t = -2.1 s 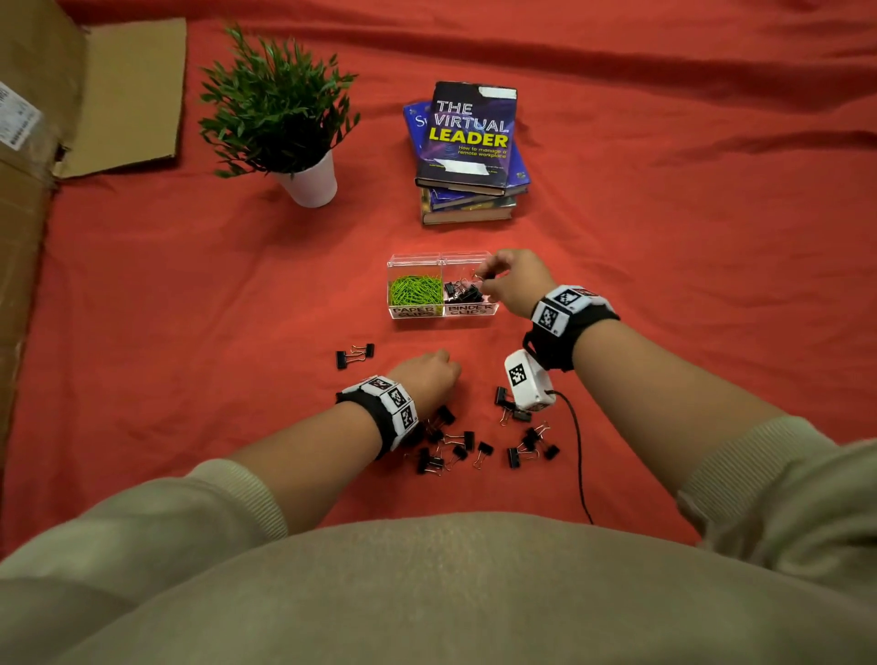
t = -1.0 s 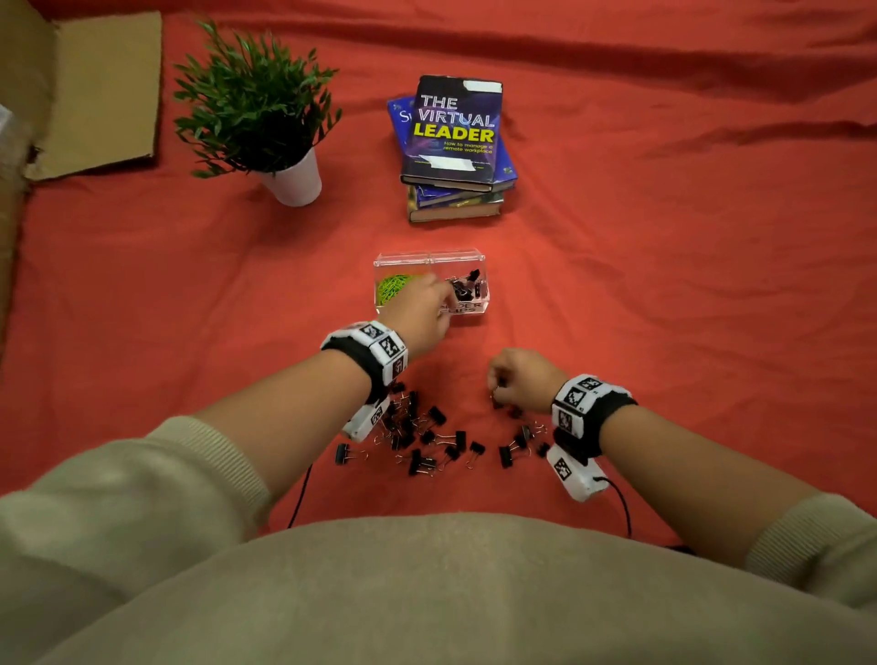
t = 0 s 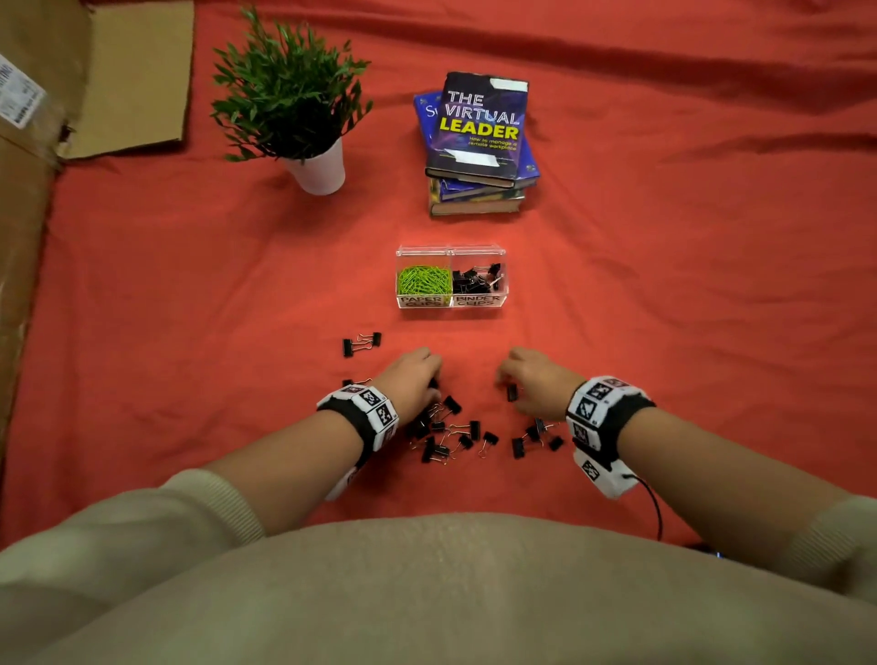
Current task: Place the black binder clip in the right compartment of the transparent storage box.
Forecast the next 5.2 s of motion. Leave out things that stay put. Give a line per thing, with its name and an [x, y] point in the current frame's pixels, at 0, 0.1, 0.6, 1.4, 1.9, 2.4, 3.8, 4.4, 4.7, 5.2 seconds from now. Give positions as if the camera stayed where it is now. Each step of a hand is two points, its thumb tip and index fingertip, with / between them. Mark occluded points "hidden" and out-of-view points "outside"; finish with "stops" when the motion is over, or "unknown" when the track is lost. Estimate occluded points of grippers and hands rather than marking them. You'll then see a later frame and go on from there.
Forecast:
black binder clip: [513, 392] [515, 393] [531, 401] [470, 279] hidden hidden hidden hidden hidden hidden
black binder clip: [433, 383] [433, 381] [457, 393] [437, 388] [447, 289] [478, 276] hidden hidden hidden hidden
black binder clip: [452, 404] [452, 404] [452, 404] [452, 404] [464, 403] [512, 278] hidden hidden hidden hidden
black binder clip: [474, 429] [474, 429] [474, 429] [474, 429] [474, 429] [474, 429] [476, 421] [493, 393] [496, 281] hidden
black binder clip: hidden hidden hidden hidden hidden hidden [406, 395] [410, 372] [420, 378] [423, 388]
left hand: [440, 394]/[433, 377] [438, 391]/[435, 377] [463, 403]/[462, 385] [432, 390]/[441, 386] [460, 297]/[462, 296] [474, 278]/[481, 274] [417, 409]/[415, 400] [415, 379]/[420, 367] [412, 380]/[426, 370] [416, 393]/[428, 379]
right hand: [519, 398]/[503, 385] [523, 400]/[509, 390] [531, 410]/[524, 397] [471, 305]/[467, 291] [465, 414]/[460, 402] [507, 292]/[511, 282] [478, 427]/[469, 422] [487, 400]/[482, 399] [490, 292]/[489, 284] [518, 416]/[507, 385]

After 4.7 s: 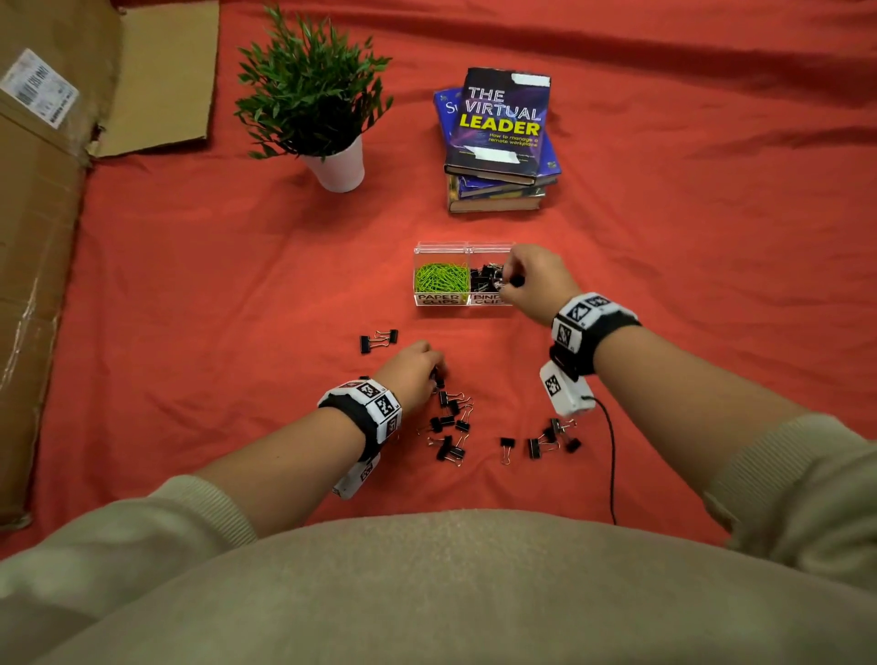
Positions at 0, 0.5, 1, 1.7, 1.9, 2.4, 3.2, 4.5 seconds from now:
black binder clip: [533, 448] [533, 448] [533, 448] [533, 448] [533, 448] [533, 448] [520, 422] hidden
black binder clip: [573, 444] [573, 444] [559, 438] [533, 324] [518, 279] hidden hidden hidden
black binder clip: [436, 376] [439, 386] [435, 385] [494, 275] hidden hidden hidden hidden
left hand: [428, 378]/[442, 368] [432, 391]/[444, 377] [432, 386]/[438, 377] [494, 284]/[488, 274] [483, 305]/[481, 290] [458, 413]/[459, 388] [447, 411]/[452, 402] [498, 271]/[495, 269]
right hand: [508, 290]/[508, 282] [535, 416]/[524, 385] [561, 449]/[546, 438] [528, 316]/[531, 313] [515, 270]/[519, 265] [512, 345]/[506, 341] [515, 429]/[513, 417] [516, 448]/[500, 444]

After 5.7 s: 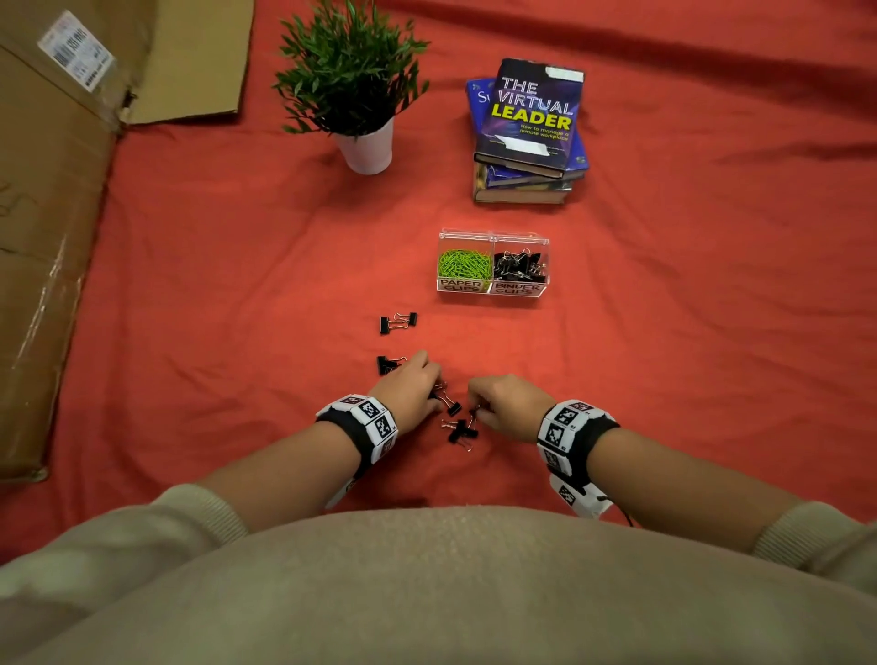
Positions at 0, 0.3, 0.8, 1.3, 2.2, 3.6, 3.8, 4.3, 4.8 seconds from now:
black binder clip: [389, 413] [389, 413] [389, 413] [389, 413] [389, 413] [394, 410] [396, 406] [395, 385] [377, 401]
black binder clip: [458, 431] [458, 431] [458, 431] [458, 431] [458, 431] [464, 422] [465, 420] [499, 356] [514, 265]
left hand: [443, 406]/[434, 382] [435, 394]/[427, 383] [428, 381]/[428, 378] [503, 270]/[506, 266] [400, 340]/[403, 331] [394, 417]/[402, 397] [397, 410]/[402, 397] [408, 390]/[408, 384] [396, 409]/[393, 403]
right hand: [482, 412]/[476, 404] [513, 283]/[513, 278] [489, 293]/[486, 283] [489, 393]/[491, 386] [469, 355]/[456, 348] [463, 428]/[455, 422] [464, 428]/[458, 422] [485, 371]/[486, 368] [506, 272]/[504, 260]

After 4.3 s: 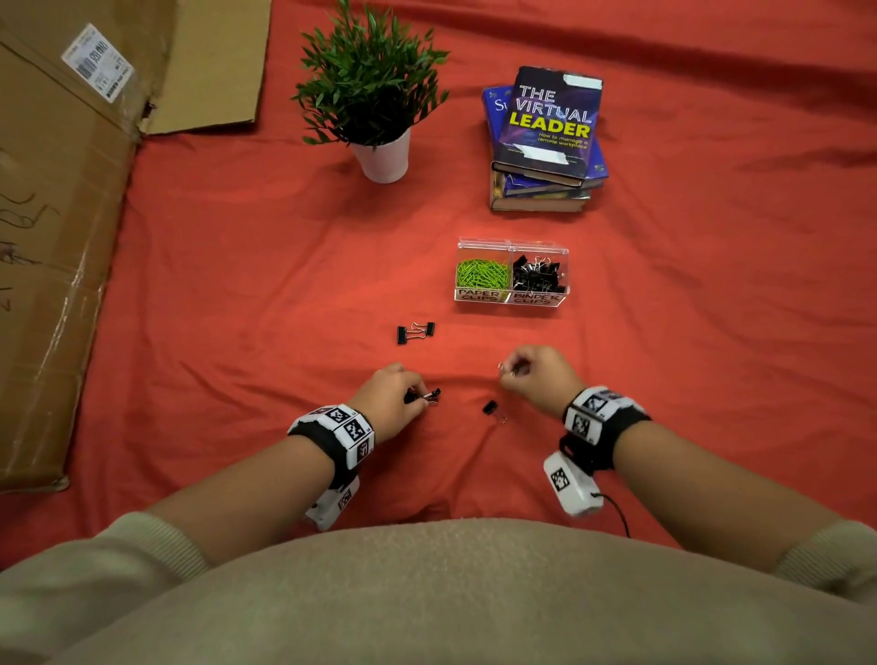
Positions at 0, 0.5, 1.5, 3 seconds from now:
black binder clip: [401, 335] [401, 335] [401, 339] [526, 277]
black binder clip: [429, 329] [429, 329] [424, 333] [548, 270]
black binder clip: [412, 396] [395, 412] hidden hidden
black binder clip: [518, 367] [534, 275] hidden hidden
left hand: [426, 402]/[426, 395] [414, 420]/[411, 415] [407, 345]/[406, 341] [536, 287]/[529, 277]
right hand: [504, 383]/[506, 380] [525, 283]/[523, 271] [430, 339]/[429, 331] [552, 277]/[548, 267]

